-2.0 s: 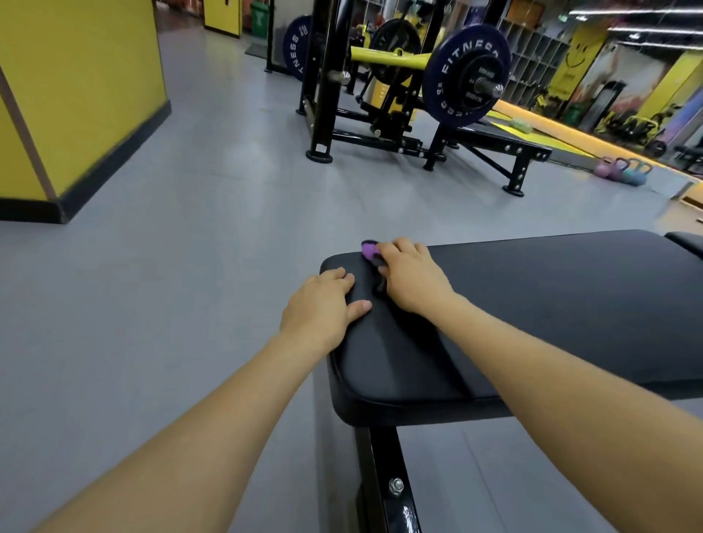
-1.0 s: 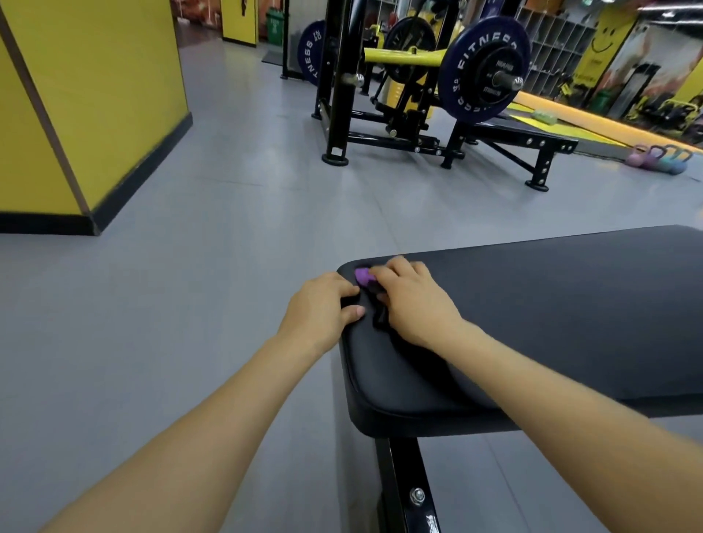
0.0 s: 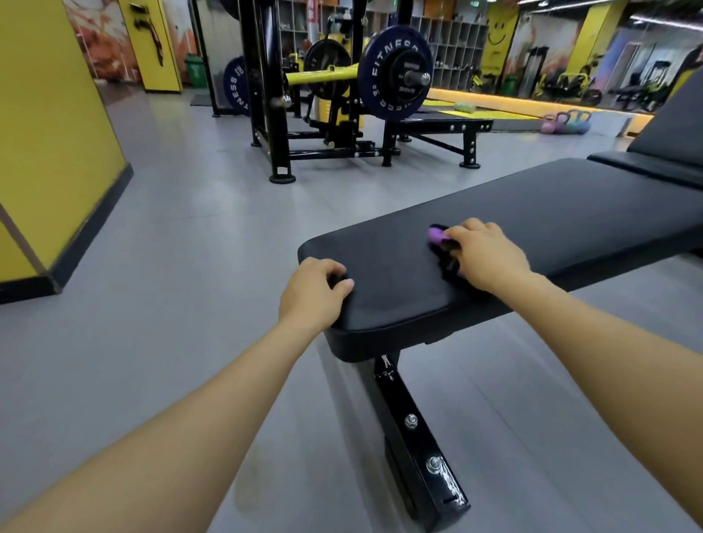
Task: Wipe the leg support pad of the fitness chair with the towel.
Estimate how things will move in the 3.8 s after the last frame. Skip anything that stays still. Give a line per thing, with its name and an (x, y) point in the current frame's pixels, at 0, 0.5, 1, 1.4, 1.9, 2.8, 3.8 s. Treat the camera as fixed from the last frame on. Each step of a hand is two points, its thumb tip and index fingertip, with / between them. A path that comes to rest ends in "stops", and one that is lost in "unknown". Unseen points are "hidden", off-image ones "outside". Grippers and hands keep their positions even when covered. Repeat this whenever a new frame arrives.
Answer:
purple and black towel: (442, 242) (465, 249) (475, 255) (396, 295) (314, 271) (316, 286) (474, 258)
left hand: (346, 275)/(345, 269) (350, 281)/(353, 274) (352, 290)/(357, 281) (342, 284)/(348, 277) (303, 275)/(297, 264) (288, 266)/(296, 259) (436, 251)/(437, 238)
right hand: (454, 249)/(442, 231) (473, 256)/(465, 241) (483, 267)/(475, 249) (406, 299)/(392, 267) (329, 273)/(323, 260) (325, 284)/(320, 270) (496, 277)/(492, 255)

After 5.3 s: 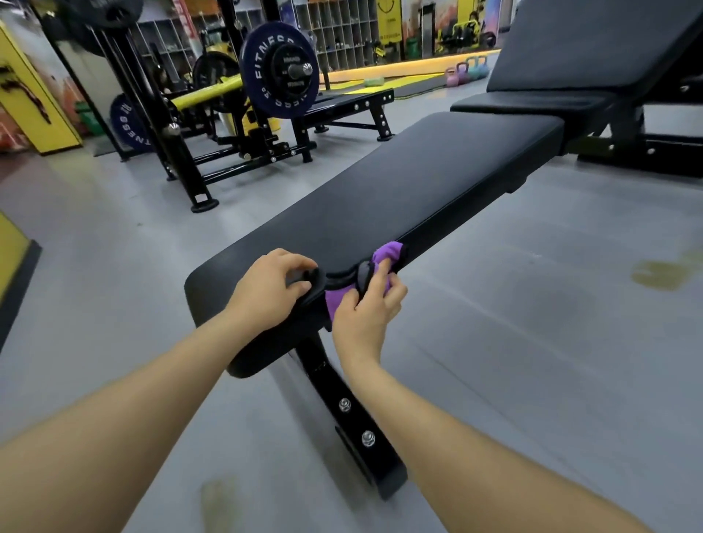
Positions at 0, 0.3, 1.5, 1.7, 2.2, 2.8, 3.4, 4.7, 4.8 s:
purple and black towel: (365, 275) (323, 305) (470, 191) (481, 184) (528, 152) (552, 130) (486, 201) (679, 98) (666, 97)
left hand: (308, 281)/(317, 265) (265, 314)/(275, 296) (402, 226)/(409, 213) (420, 213)/(426, 195) (463, 188)/(469, 173) (462, 192)/(466, 177) (459, 191)/(465, 177) (579, 83)/(581, 78) (579, 88)/(580, 82)
right hand: (356, 292)/(385, 255) (309, 323)/(345, 283) (487, 188)/(495, 185) (486, 192)/(500, 187) (538, 175)/(549, 158) (569, 127)/(576, 131) (500, 185)/(510, 187) (686, 105)/(687, 77) (663, 105)/(679, 76)

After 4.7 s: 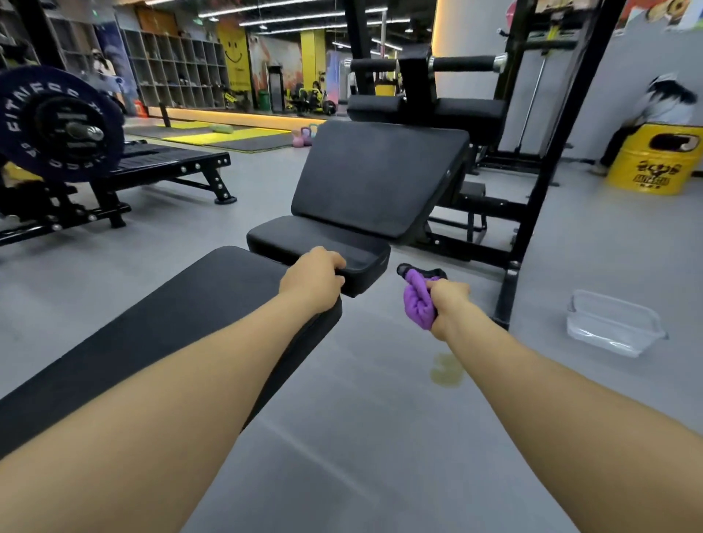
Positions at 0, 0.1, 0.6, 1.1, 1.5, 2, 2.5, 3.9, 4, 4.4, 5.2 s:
purple and black towel: (418, 295) (412, 283) (396, 278) (386, 262) (375, 274) (383, 263) (384, 261) (382, 298) (398, 289) (415, 251) (461, 159)
left hand: (339, 272)/(343, 260) (344, 268)/(348, 255) (362, 267)/(363, 257) (363, 270)/(364, 257) (365, 269)/(365, 257) (365, 269)/(367, 259) (364, 270)/(368, 259) (358, 266)/(363, 263) (358, 265)/(363, 263) (364, 246)/(371, 252) (439, 188)/(438, 168)
right hand: (426, 294)/(418, 284) (412, 286)/(417, 272) (399, 263)/(404, 260) (389, 253)/(395, 246) (380, 266)/(387, 256) (389, 261)/(392, 250) (390, 260)/(393, 258) (390, 305)/(384, 297) (406, 295)/(401, 289) (424, 248)/(417, 238) (459, 162)/(473, 146)

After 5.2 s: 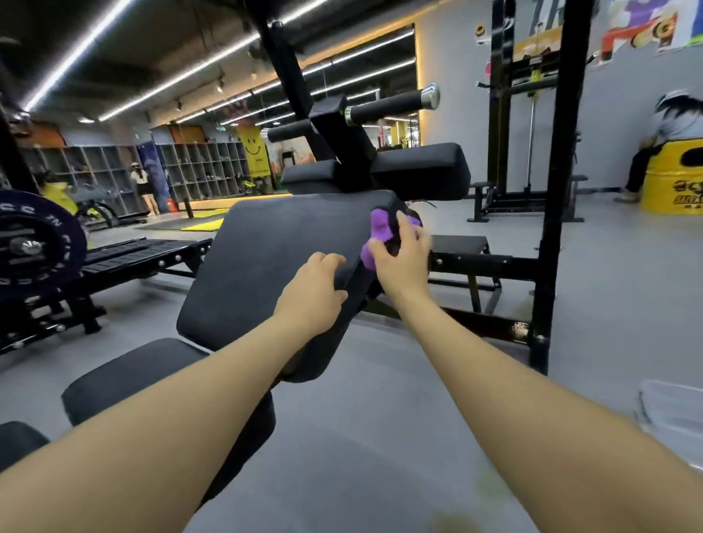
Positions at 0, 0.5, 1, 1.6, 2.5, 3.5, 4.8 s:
purple and black towel: (380, 233) (392, 216) (396, 208) (398, 206) (381, 233) (346, 302) (321, 337)
left hand: (345, 285)/(342, 252) (338, 300)/(347, 260) (338, 295)/(348, 258) (337, 295)/(350, 257) (337, 297)/(351, 260) (308, 347)/(316, 309) (279, 371)/(287, 335)
right hand: (374, 239)/(397, 211) (390, 218)/(404, 197) (398, 202)/(410, 188) (406, 193)/(399, 197) (392, 210)/(397, 206) (359, 266)/(364, 272) (327, 324)/(330, 325)

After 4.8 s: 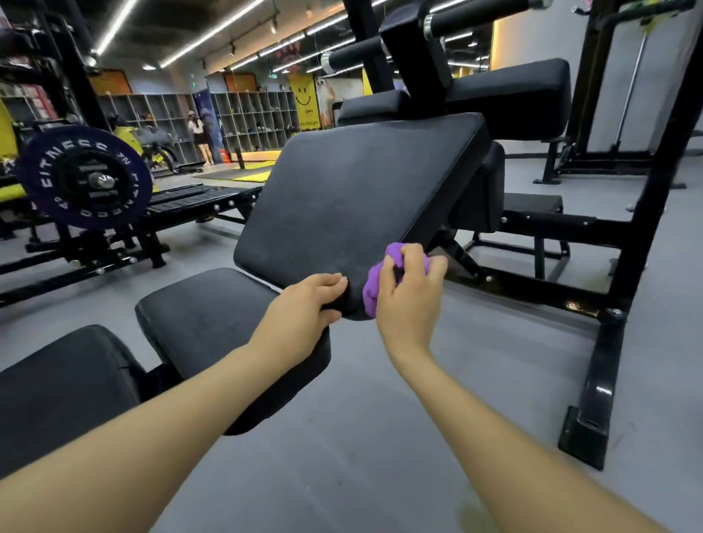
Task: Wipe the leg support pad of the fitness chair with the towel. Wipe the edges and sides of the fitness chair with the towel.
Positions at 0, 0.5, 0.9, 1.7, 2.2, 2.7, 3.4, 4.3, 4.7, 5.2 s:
purple and black towel: (384, 275) (354, 321) (426, 241) (457, 218) (425, 284) hidden hidden hidden hidden outside
left hand: (337, 306)/(346, 271) (329, 301)/(346, 272) (348, 278)/(360, 261) (404, 229)/(410, 200) (335, 263)/(338, 247) unknown
right hand: (392, 260)/(394, 263) (360, 322)/(352, 325) (424, 256)/(429, 238) (475, 183)/(470, 180) (419, 242)/(422, 240) unknown

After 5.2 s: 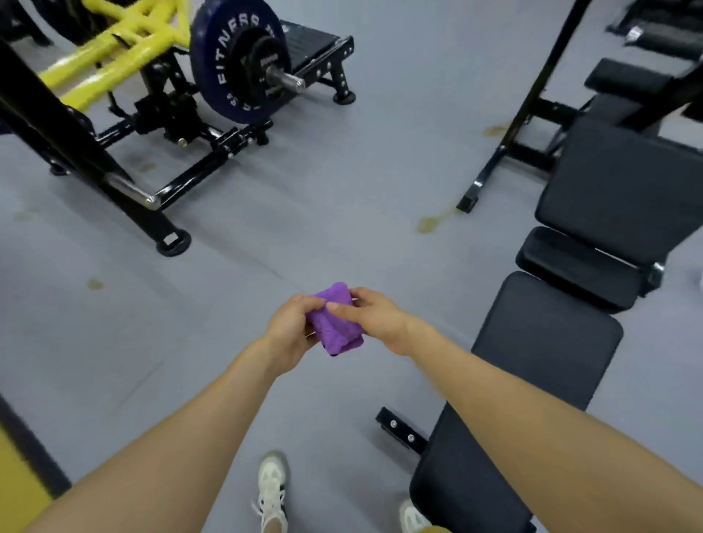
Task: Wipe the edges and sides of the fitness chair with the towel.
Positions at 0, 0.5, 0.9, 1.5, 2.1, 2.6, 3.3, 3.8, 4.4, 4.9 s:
purple and black towel: (336, 320) (411, 270) (494, 276) (464, 302) (430, 334) (444, 380) (428, 421) (407, 451) (417, 445) (446, 391)
left hand: (324, 305)/(323, 305) (402, 249)/(401, 242) (486, 244)/(485, 243) (491, 258)/(496, 264) (468, 314)/(478, 323) (478, 340)/(487, 348) (482, 342)/(488, 348) (467, 358)/(473, 366) (471, 360)/(475, 367) (476, 348)/(481, 354)
right hand: (323, 305)/(333, 301) (402, 260)/(418, 258) (496, 269)/(513, 271) (468, 299)/(479, 314) (431, 331)/(431, 330) (445, 378)/(444, 390) (425, 417)/(423, 428) (403, 446)/(400, 458) (415, 442)/(416, 456) (444, 391)/(448, 396)

